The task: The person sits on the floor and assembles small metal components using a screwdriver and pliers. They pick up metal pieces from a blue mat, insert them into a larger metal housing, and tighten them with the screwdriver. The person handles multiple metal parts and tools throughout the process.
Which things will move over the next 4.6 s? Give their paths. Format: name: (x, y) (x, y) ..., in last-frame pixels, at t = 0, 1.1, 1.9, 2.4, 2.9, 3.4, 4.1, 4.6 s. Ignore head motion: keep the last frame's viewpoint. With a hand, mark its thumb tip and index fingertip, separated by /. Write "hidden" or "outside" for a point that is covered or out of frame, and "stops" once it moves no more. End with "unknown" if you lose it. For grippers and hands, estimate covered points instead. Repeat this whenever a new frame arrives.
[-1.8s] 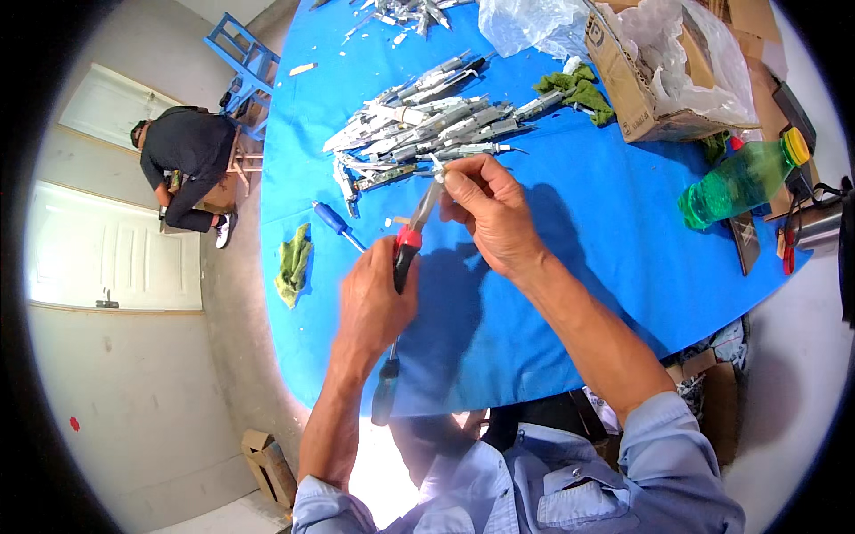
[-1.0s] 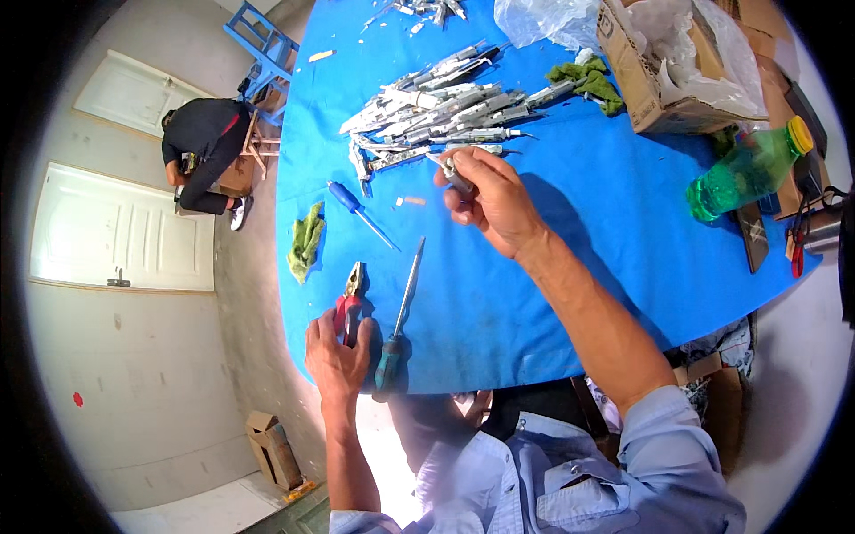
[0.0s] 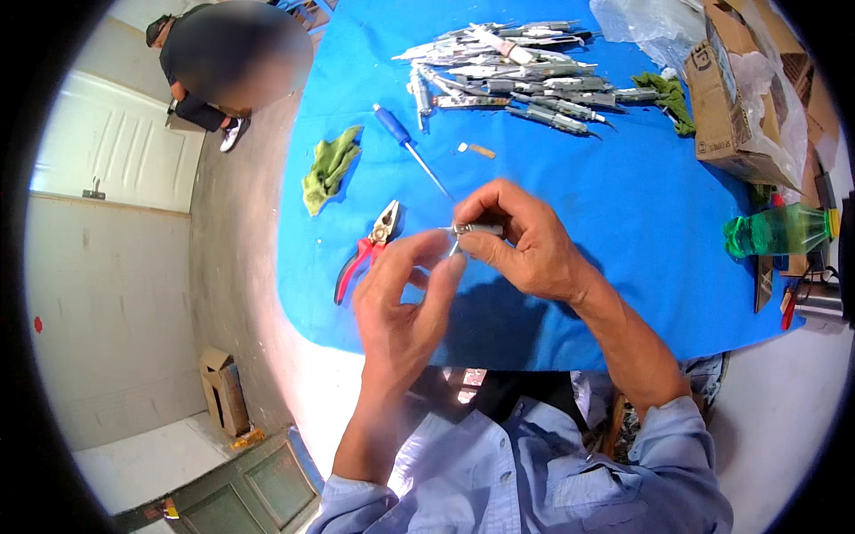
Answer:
short metal component with pin: (477, 230) (436, 457) (428, 477) (431, 464) (430, 459) (435, 457) (534, 365) (608, 290)
left hand: (452, 262)/(436, 239) (400, 453)/(399, 452) (396, 471)/(405, 460) (408, 464)/(412, 458) (412, 458)/(414, 456) (415, 453)/(418, 454) (391, 401)/(393, 382) (423, 254)/(419, 240)
right hand: (461, 241)/(461, 218) (425, 460)/(426, 455) (424, 479)/(420, 481) (429, 470)/(417, 450) (431, 467)/(424, 446) (437, 464)/(429, 447) (530, 373)/(526, 354) (597, 293)/(599, 279)

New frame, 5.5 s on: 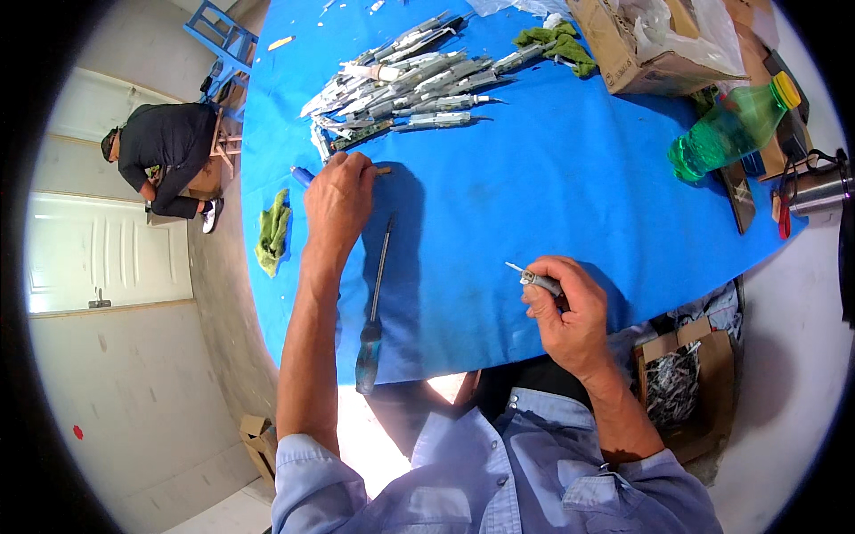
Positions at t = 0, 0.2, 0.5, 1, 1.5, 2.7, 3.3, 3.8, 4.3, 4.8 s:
short metal component with pin: (540, 282) (539, 279) (538, 279) (541, 280) (542, 280) (540, 277) (546, 262) (559, 246) (547, 254) (542, 262)
long white metal part with needle tip: hidden hidden hidden hidden hidden hidden (483, 253) (511, 246) (480, 313) (487, 310)
long gray metal part with wire: (440, 120) (440, 120) (447, 118) (450, 122) (427, 133) stops
left hand: (369, 168)/(366, 166) (398, 148)/(393, 134) (430, 134)/(429, 115) (441, 123)/(441, 108) (383, 125)/(377, 123) (383, 107)/(379, 115) (432, 287)/(437, 273) (477, 281)/(518, 262) (474, 327)/(474, 303) (485, 321)/(479, 302)
right hand: (527, 286)/(532, 271) (526, 286)/(532, 271) (527, 285)/(531, 272) (527, 286)/(532, 272) (527, 287)/(531, 272) (529, 281)/(530, 270) (533, 266)/(533, 255) (550, 247)/(544, 236) (540, 259)/(533, 246) (532, 268)/(527, 254)

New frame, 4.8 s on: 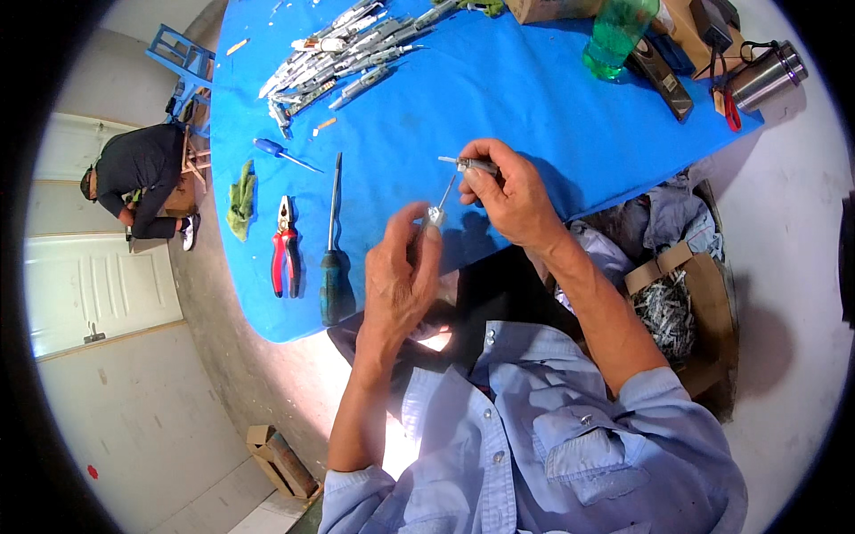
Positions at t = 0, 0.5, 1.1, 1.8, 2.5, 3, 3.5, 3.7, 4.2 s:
long white metal part with needle tip: (433, 219) (433, 215) (431, 212) (434, 211) (444, 210) (413, 201) (432, 211) stops
left hand: (430, 227)/(426, 215) (432, 221)/(427, 209) (429, 218)/(427, 207) (433, 216)/(430, 207) (445, 212)/(443, 212) (416, 200)/(413, 203) (435, 216)/(424, 206) (436, 214)/(428, 204) (439, 210)/(433, 205)

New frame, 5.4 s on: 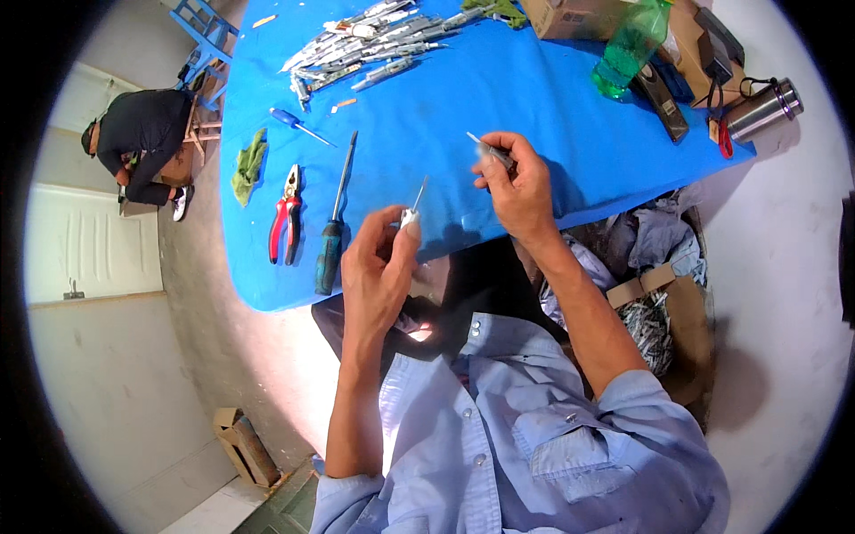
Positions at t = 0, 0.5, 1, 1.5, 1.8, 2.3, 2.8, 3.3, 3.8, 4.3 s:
short metal component with pin: (494, 154) (417, 298) (399, 335) (401, 337) (399, 339) (402, 325) (418, 298) stops
long white metal part with needle tip: (409, 220) (355, 307) (355, 347) (362, 350) (362, 350) (362, 347) (382, 343) (388, 342) stops
left hand: (410, 225)/(405, 215) (378, 297)/(384, 291) (378, 339)/(378, 334) (384, 345)/(380, 336) (381, 341)/(380, 338) (382, 345)/(377, 331) (388, 348)/(383, 325) (394, 349)/(388, 324) (391, 347)/(386, 326) (395, 343)/(396, 327)
right hand: (481, 157)/(479, 144) (414, 305)/(403, 287) (398, 333)/(390, 328) (401, 330)/(391, 331) (401, 330)/(390, 332) (410, 317)/(398, 316) (418, 299)/(406, 293) (418, 306)/(405, 296) stops

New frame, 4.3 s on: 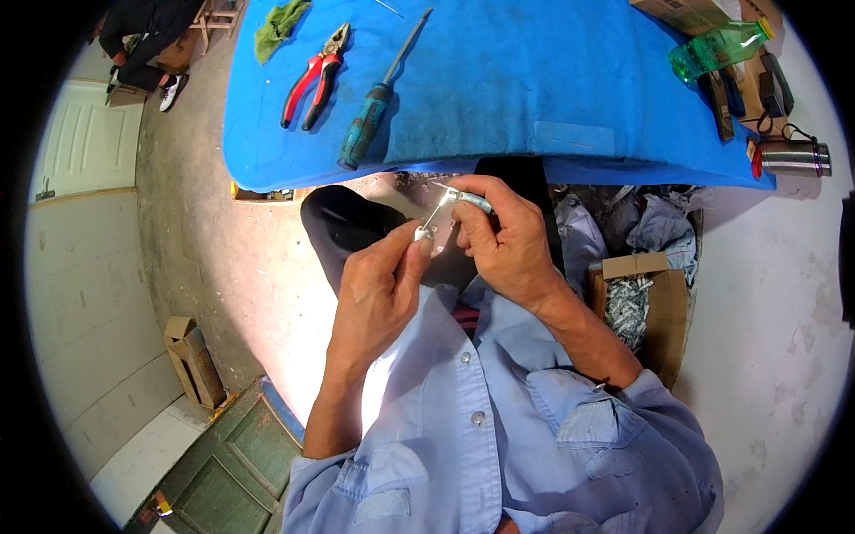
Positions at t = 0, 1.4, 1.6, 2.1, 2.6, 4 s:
short metal component with pin: (469, 199) (470, 223) (471, 225) (470, 229) (472, 213) (464, 210)
left hand: (428, 243)/(426, 226) (421, 262)/(424, 240) (420, 265)/(423, 244) (424, 265)/(427, 245) (420, 262)/(421, 241) (415, 256)/(417, 243)
right hand: (460, 206)/(454, 191) (463, 222)/(453, 227) (463, 224)/(452, 231) (467, 223)/(455, 233) (468, 215)/(455, 214) (458, 221)/(444, 210)

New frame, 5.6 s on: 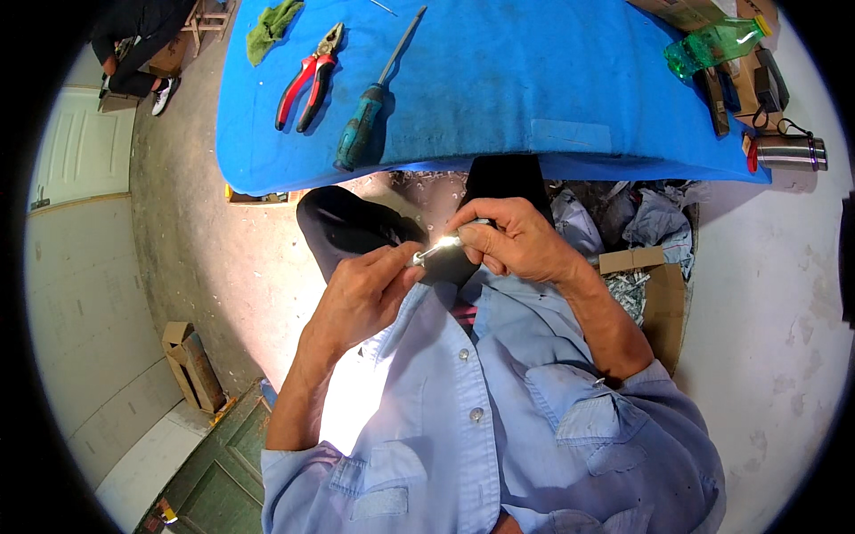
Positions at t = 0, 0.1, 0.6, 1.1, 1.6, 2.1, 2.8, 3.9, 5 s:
short metal component with pin: (465, 232) (465, 234) (463, 234) (470, 215) (464, 232) (467, 231) (470, 231) (469, 219) (465, 221)
long white metal part with needle tip: (417, 259) (417, 259) (416, 254) (389, 253) (419, 243) (427, 243) (440, 242) (433, 241) (441, 235)
left hand: (418, 273)/(420, 251) (420, 274)/(422, 253) (420, 265)/(422, 242) (417, 253)/(408, 229) (439, 241)/(437, 215) (442, 243)/(441, 221) (432, 249)/(442, 228) (439, 242)/(441, 222) (435, 242)/(434, 221)
right hand: (461, 234)/(451, 239) (462, 235)/(451, 240) (467, 226)/(449, 235) (465, 231)/(453, 211) (458, 243)/(452, 216) (463, 241)/(456, 215) (464, 245)/(458, 227) (461, 234)/(464, 219) (460, 231)/(466, 219)

